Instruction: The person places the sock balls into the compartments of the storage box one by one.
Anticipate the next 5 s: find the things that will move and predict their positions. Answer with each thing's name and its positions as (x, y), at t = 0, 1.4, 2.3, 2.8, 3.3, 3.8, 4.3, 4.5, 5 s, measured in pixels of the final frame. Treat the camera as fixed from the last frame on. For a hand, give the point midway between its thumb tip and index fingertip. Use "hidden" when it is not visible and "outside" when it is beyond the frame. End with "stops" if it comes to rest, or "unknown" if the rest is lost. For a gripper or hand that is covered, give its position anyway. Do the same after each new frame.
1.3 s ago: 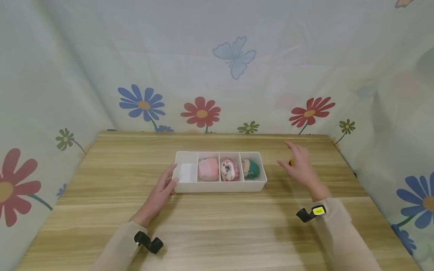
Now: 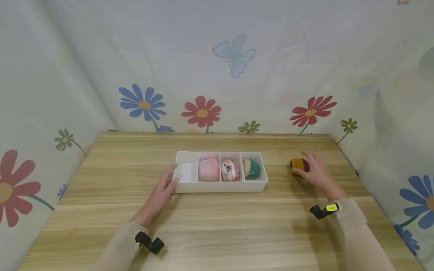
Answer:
mustard yellow and maroon sock ball: (299, 165) (296, 165) (293, 159) (285, 159) (275, 155) (265, 154) (253, 154) (250, 154) (243, 154)
right hand: (291, 160) (286, 164) (283, 158) (274, 156) (265, 154) (255, 153) (243, 153) (241, 153) (234, 152)

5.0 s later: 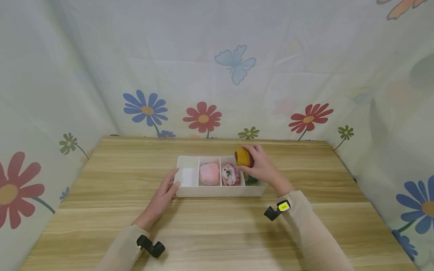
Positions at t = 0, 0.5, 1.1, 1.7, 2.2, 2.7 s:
mustard yellow and maroon sock ball: (243, 157) (232, 158) (217, 158) (206, 160) (195, 162) (188, 165)
right hand: (234, 156) (223, 157) (210, 157) (198, 159) (187, 160) (181, 164)

